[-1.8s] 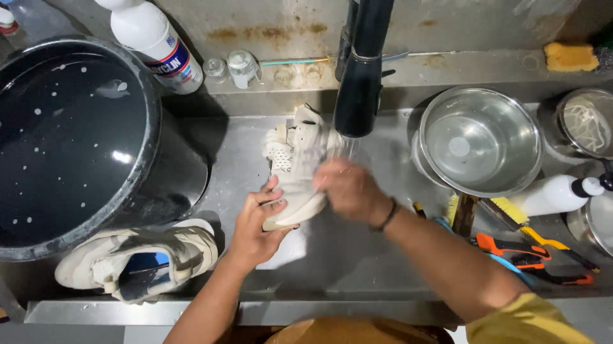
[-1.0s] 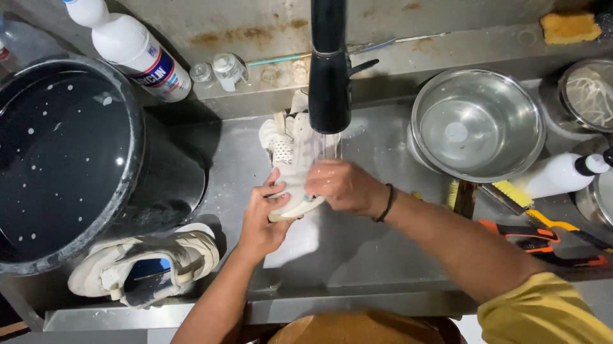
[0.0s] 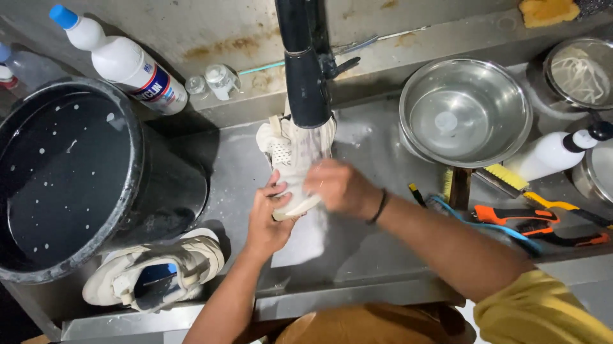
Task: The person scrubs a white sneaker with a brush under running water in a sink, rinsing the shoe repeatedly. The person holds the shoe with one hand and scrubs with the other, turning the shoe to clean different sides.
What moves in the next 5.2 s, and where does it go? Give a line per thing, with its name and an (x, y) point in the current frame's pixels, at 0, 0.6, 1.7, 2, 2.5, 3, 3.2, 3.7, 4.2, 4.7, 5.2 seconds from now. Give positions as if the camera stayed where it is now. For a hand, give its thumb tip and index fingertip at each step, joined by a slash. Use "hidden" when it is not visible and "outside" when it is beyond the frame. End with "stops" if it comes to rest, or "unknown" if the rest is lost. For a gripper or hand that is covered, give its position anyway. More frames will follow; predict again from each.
white sneaker: (295, 161) (281, 158) (289, 159) stops
small green scouring pad: (333, 187) (358, 178) (319, 167) (316, 167) (311, 168) (312, 179) (310, 183) (305, 192) (308, 184) (309, 181) (311, 178)
left hand: (305, 211)/(291, 196) (277, 219)/(263, 196) (293, 232)/(290, 183) (289, 230)/(289, 181) (292, 228)/(298, 182) (291, 226)/(297, 183) (292, 225)/(299, 183) (289, 225)/(299, 184) stops
right hand: (314, 182)/(308, 190) (360, 171)/(354, 175) (317, 175)/(310, 162) (315, 176)/(309, 161) (314, 174)/(312, 172) (320, 179)/(313, 181) (317, 195)/(305, 196) (311, 194)/(305, 196) (318, 183)/(309, 188) (317, 185)/(312, 187) (318, 173)/(312, 176)

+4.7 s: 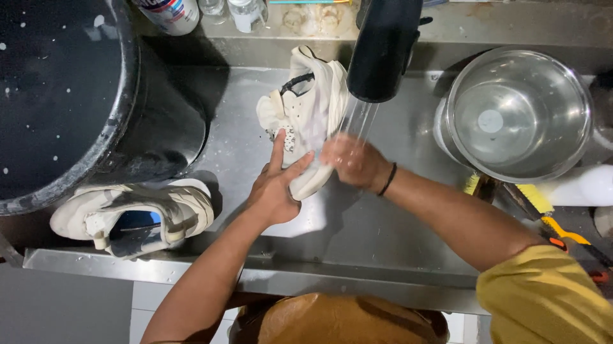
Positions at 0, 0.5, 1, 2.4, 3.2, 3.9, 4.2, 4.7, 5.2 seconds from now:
white sneaker: (308, 118) (307, 120) (308, 118) (306, 117) (308, 114) (307, 115) (302, 130) (303, 123) (300, 117)
small green scouring pad: (323, 154) (325, 151) (328, 148) hidden hidden (316, 160) (347, 122) (319, 131) (305, 148)
left hand: (292, 200)/(311, 155) (291, 203)/(311, 156) (291, 200)/(312, 153) (289, 198)/(310, 151) (288, 194)/(309, 149) (286, 196)/(308, 151) (275, 208)/(298, 157) (301, 199)/(292, 155) (290, 194)/(301, 147)
right hand: (330, 160)/(323, 161) (334, 148)/(326, 149) (334, 152)/(323, 150) (337, 133)/(332, 132) (323, 145)/(325, 150) (327, 163)/(318, 169) (358, 125)/(351, 122) (322, 136)/(320, 139) (317, 155)/(309, 156)

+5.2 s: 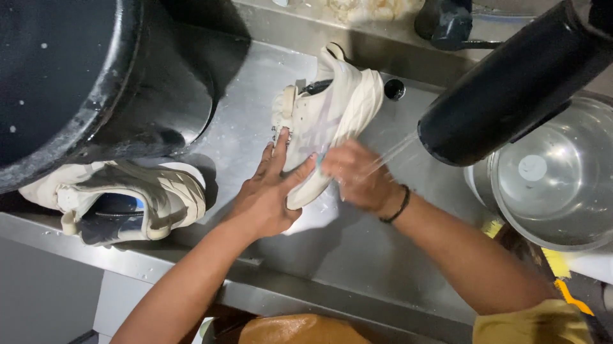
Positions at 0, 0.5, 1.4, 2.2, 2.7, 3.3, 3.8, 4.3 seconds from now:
small green scouring pad: (322, 160) (313, 181) (322, 194) (332, 166) (327, 171) (321, 177) (341, 156) (364, 133)
left hand: (294, 209)/(317, 159) (299, 210)/(322, 161) (307, 218)/(329, 167) (307, 214)/(330, 165) (307, 214)/(330, 164) (305, 212)/(327, 163) (306, 212)/(327, 163) (301, 207)/(319, 157)
right hand: (334, 171)/(324, 170) (327, 183)/(314, 187) (332, 194)/(321, 194) (351, 166)/(332, 171) (347, 177)/(331, 177) (340, 179)/(327, 185) (346, 167)/(334, 169) (378, 139)/(367, 141)

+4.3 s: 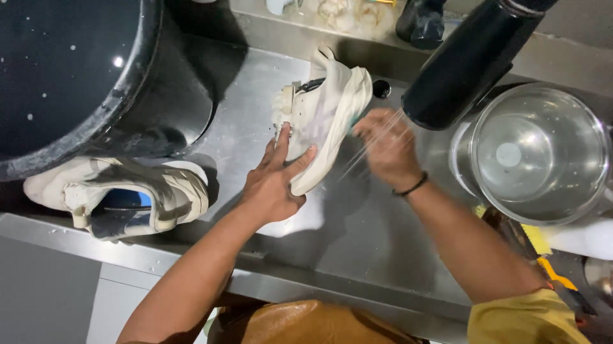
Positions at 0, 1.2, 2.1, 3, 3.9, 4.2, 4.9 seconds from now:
white sneaker: (322, 118) (329, 130) (304, 167) (302, 160) (308, 195) (308, 192) (308, 187)
small green scouring pad: (354, 124) (335, 136) hidden (406, 200) (349, 169) (351, 182) (347, 162)
left hand: (298, 196)/(314, 149) (311, 204)/(323, 152) (266, 237)/(295, 192) (304, 117)/(295, 100) (341, 144)/(336, 130) (338, 142)/(335, 130) (332, 139)/(333, 127)
right hand: (367, 129)/(357, 132) (344, 145)/(336, 144) (339, 159)/(329, 158) (410, 194)/(403, 187) (349, 180)/(344, 176) (360, 178)/(351, 185) (349, 171)/(344, 170)

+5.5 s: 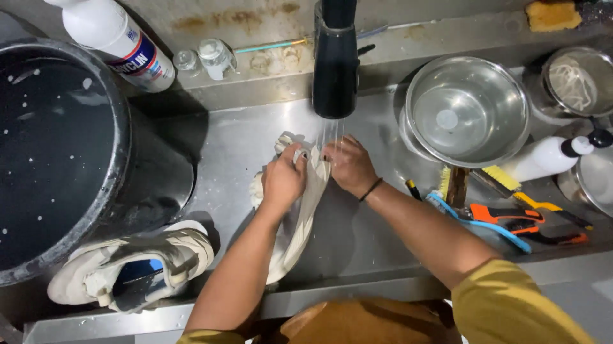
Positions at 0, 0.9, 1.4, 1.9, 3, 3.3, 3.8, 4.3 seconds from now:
white sneaker: (295, 204) (296, 202) (289, 206) (292, 206) (314, 169) (295, 189) (293, 186) (303, 146)
small green scouring pad: hidden hidden hidden (302, 192) (353, 135) (328, 153) (332, 153) (343, 139)
left hand: (301, 155)/(298, 146) (295, 156)/(296, 148) (286, 156)/(285, 146) (289, 154)/(293, 142) (308, 144)/(303, 127) (307, 140)/(305, 129) (305, 135)/(305, 127) (282, 146)/(268, 131)
right hand: (324, 152)/(323, 155) (319, 152)/(315, 152) (315, 178)/(311, 178) (305, 197)/(302, 199) (366, 134)/(357, 137) (332, 162)/(328, 163) (338, 156)/(332, 160) (351, 132)/(348, 133)

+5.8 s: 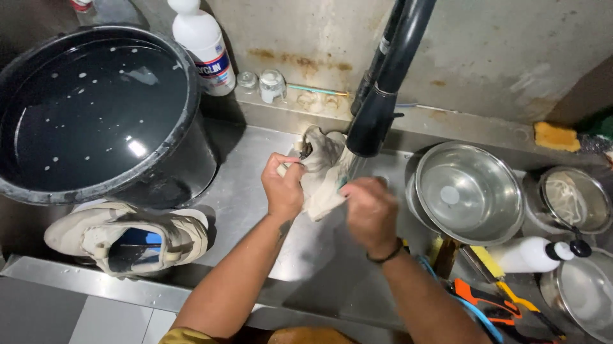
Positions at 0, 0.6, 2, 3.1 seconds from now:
white sneaker: (324, 174) (305, 185) (319, 203) (326, 204)
small green scouring pad: (343, 182) (315, 192) (373, 203) (382, 211)
left hand: (299, 166)/(295, 164) (276, 180)/(271, 183) (274, 201)/(288, 185) (302, 195)/(318, 179)
right hand: (352, 189)/(341, 191) (324, 197)/(318, 197) (383, 199)/(381, 196) (392, 212)/(378, 204)

